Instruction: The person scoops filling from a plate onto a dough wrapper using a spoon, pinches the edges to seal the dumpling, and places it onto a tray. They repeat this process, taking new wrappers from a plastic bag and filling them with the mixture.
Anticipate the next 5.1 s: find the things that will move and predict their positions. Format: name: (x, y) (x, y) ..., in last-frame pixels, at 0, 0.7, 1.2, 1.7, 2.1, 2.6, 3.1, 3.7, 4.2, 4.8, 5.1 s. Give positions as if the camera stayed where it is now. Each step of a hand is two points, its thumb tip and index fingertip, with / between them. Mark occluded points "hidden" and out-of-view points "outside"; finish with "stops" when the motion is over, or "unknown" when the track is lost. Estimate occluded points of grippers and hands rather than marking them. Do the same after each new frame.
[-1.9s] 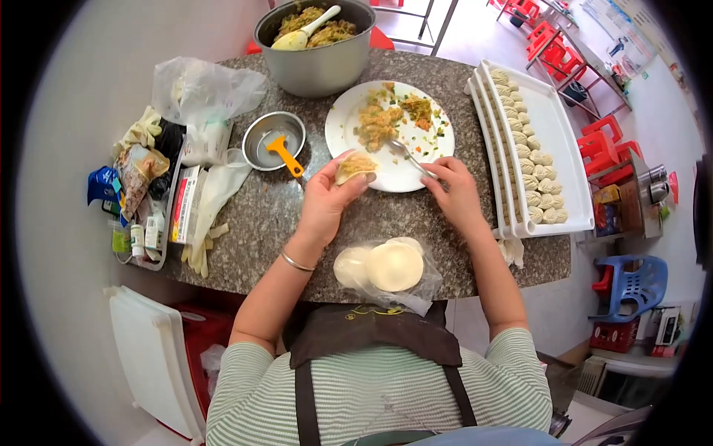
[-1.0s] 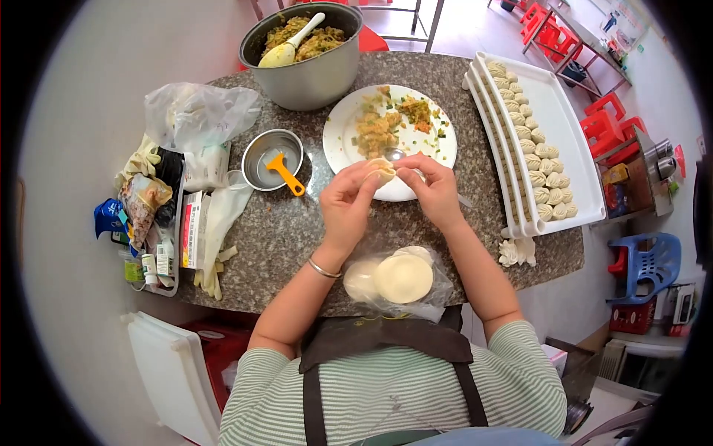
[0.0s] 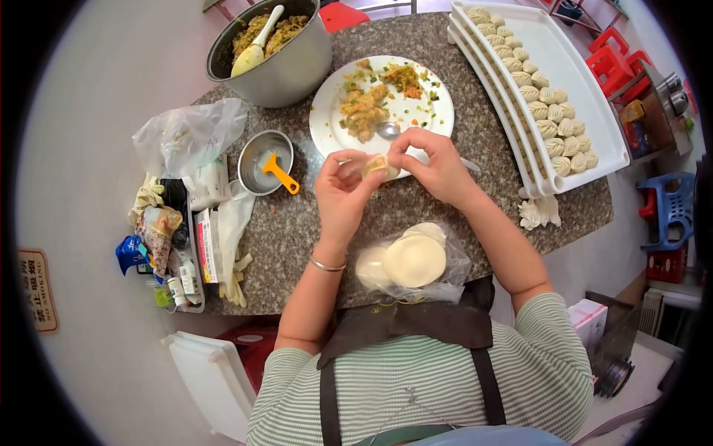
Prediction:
dough wrapper / pleated dumpling: (381, 167) (385, 166) (391, 169) (393, 170) (397, 170) (390, 166) (387, 169) (393, 160) (393, 164) (398, 165) (418, 176)
left hand: (382, 175)/(365, 155) (376, 172)/(375, 159) (382, 173)/(378, 161) (382, 174)/(381, 162) (380, 174)/(378, 162) (374, 168)/(370, 159) (373, 165)/(370, 161) (369, 166)/(369, 151) (360, 162)/(372, 153) (360, 162)/(370, 151) (383, 181)/(384, 161)
right hand: (394, 159)/(395, 157) (394, 162)/(395, 159) (394, 161)/(396, 157) (393, 160)/(397, 157) (394, 161)/(398, 157) (394, 157)/(395, 155) (385, 163)/(388, 159) (395, 147)/(393, 149) (393, 153)/(388, 148) (398, 159)/(393, 156) (414, 209)/(406, 173)

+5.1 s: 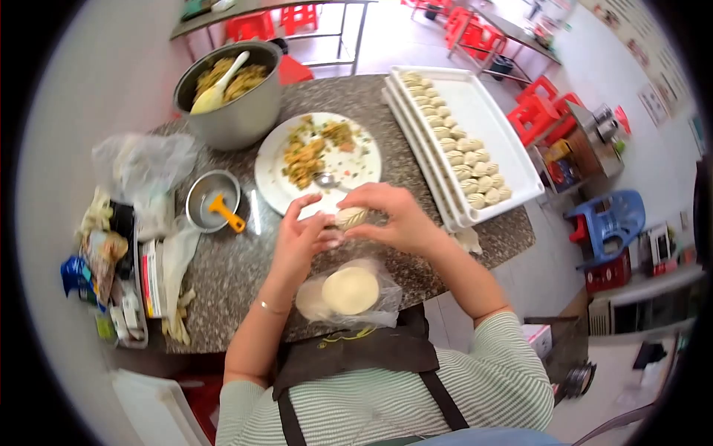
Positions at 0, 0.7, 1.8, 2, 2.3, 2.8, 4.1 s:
metal spoon: (333, 184) (333, 184) (330, 192) (334, 189) (336, 189) (328, 212) (348, 182)
dough wrapper / pleated dumpling: (351, 217) (469, 131) stops
dough wrapper / pleated dumpling: (351, 290) (351, 290) (295, 245) (294, 246) (297, 242) (304, 231) (302, 183)
left hand: (324, 216)/(324, 201) (354, 293)/(343, 273) (278, 241)/(287, 229) (278, 244)/(286, 234) (282, 242)/(290, 230) (280, 230)/(298, 219) (311, 196)/(300, 168)
right hand: (351, 237)/(345, 207) (478, 125)/(471, 121) (355, 204)/(344, 194) (358, 204)/(348, 195) (365, 202)/(356, 193) (358, 227)/(347, 216) (370, 194)/(364, 183)

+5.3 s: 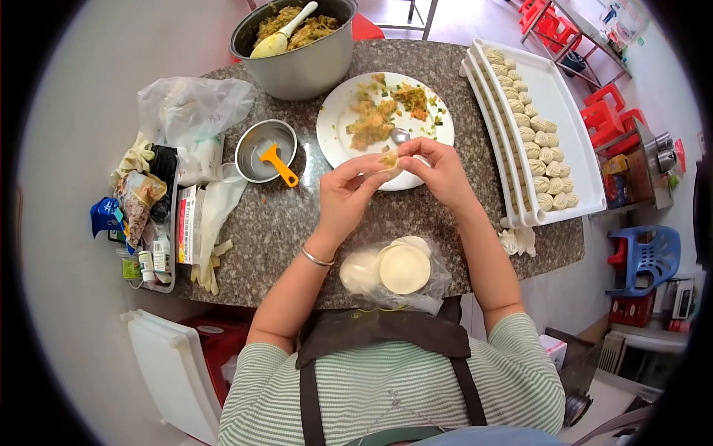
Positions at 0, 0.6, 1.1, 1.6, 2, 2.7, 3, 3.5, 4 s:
dough wrapper / pleated dumpling: (385, 164) (390, 165) (391, 167) (391, 170) (395, 171) (397, 173) stops

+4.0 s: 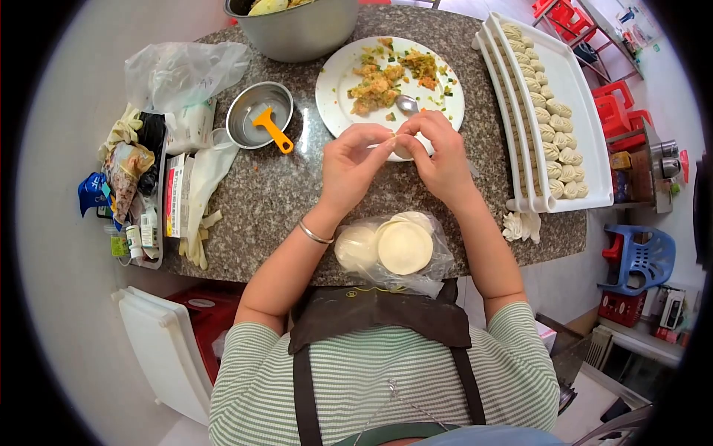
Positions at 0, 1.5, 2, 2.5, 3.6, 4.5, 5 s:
metal spoon: (409, 106) (409, 106) (409, 106) (409, 106) (409, 106) (409, 106) (427, 125)
dough wrapper / pleated dumpling: (402, 147) (392, 149) (400, 151) (401, 153) (557, 91) (557, 97) (557, 97)
dough wrapper / pleated dumpling: (404, 248) (404, 248) (404, 248) (404, 248) (404, 248) (411, 247) (365, 189)
left hand: (390, 144)/(391, 137) (386, 140)/(388, 132) (384, 141)/(405, 136) (381, 141)/(403, 145) (406, 245)/(409, 228) (408, 250)/(413, 248) (353, 185)/(356, 164)
right hand: (402, 139)/(406, 136) (398, 136)/(400, 133) (415, 129)/(409, 129) (403, 175)/(395, 135) (555, 93)/(554, 83) (575, 89)/(567, 79) (447, 161)/(446, 135)

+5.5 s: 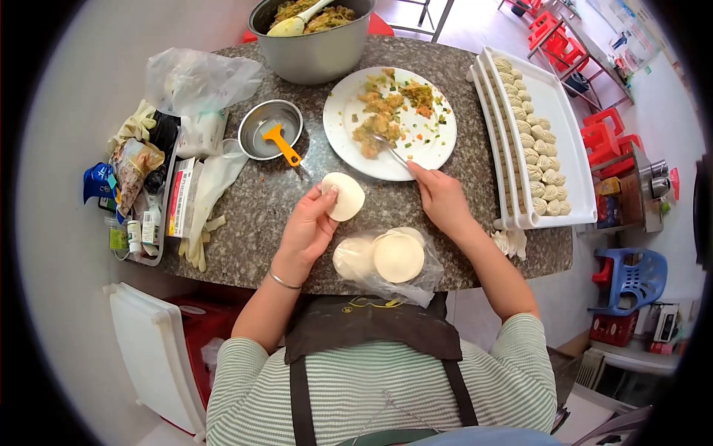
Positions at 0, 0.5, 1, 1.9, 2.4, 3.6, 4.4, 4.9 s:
metal spoon: (397, 156) (388, 170) (386, 182) (385, 191) (389, 189) (400, 137) stops
dough wrapper / pleated dumpling: (343, 196) (359, 186) (356, 177) (351, 184) (350, 176) (389, 152) (382, 162) (388, 166)
left hand: (334, 191)/(339, 179) (341, 181)/(357, 173) (334, 164)/(356, 163) (329, 175)/(349, 171) (328, 166)/(351, 161) (385, 165)/(390, 148) (387, 163)/(386, 150) (394, 166)/(395, 156)
right hand: (422, 181)/(412, 164) (419, 198)/(409, 182) (418, 209)/(407, 192) (417, 218)/(404, 199) (428, 218)/(413, 199) (407, 149)/(404, 146) (405, 158)/(408, 153) (408, 159)/(409, 157)

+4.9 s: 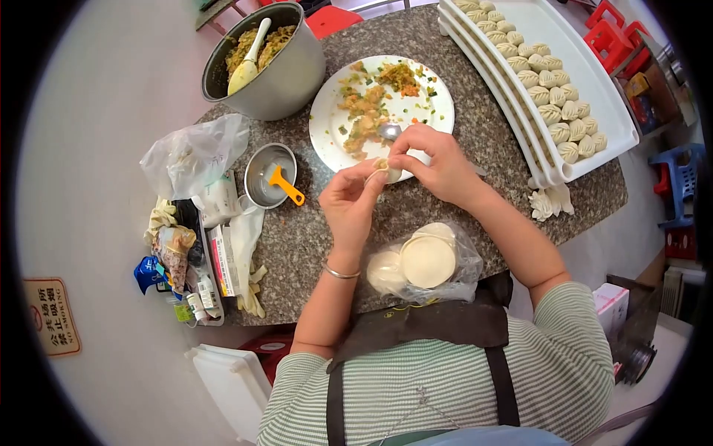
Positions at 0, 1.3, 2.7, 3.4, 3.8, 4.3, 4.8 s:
left hand: (383, 177)/(379, 165) (378, 175)/(375, 163) (379, 174)/(378, 162) (376, 172)/(376, 162) (372, 172)/(374, 163) (367, 170)/(381, 155) (376, 176)/(382, 155)
right hand: (394, 164)/(396, 159) (393, 166)/(397, 161) (394, 162)/(399, 159) (392, 164)/(394, 159) (386, 168)/(390, 162) (398, 149)/(394, 143) (397, 203)/(379, 153)

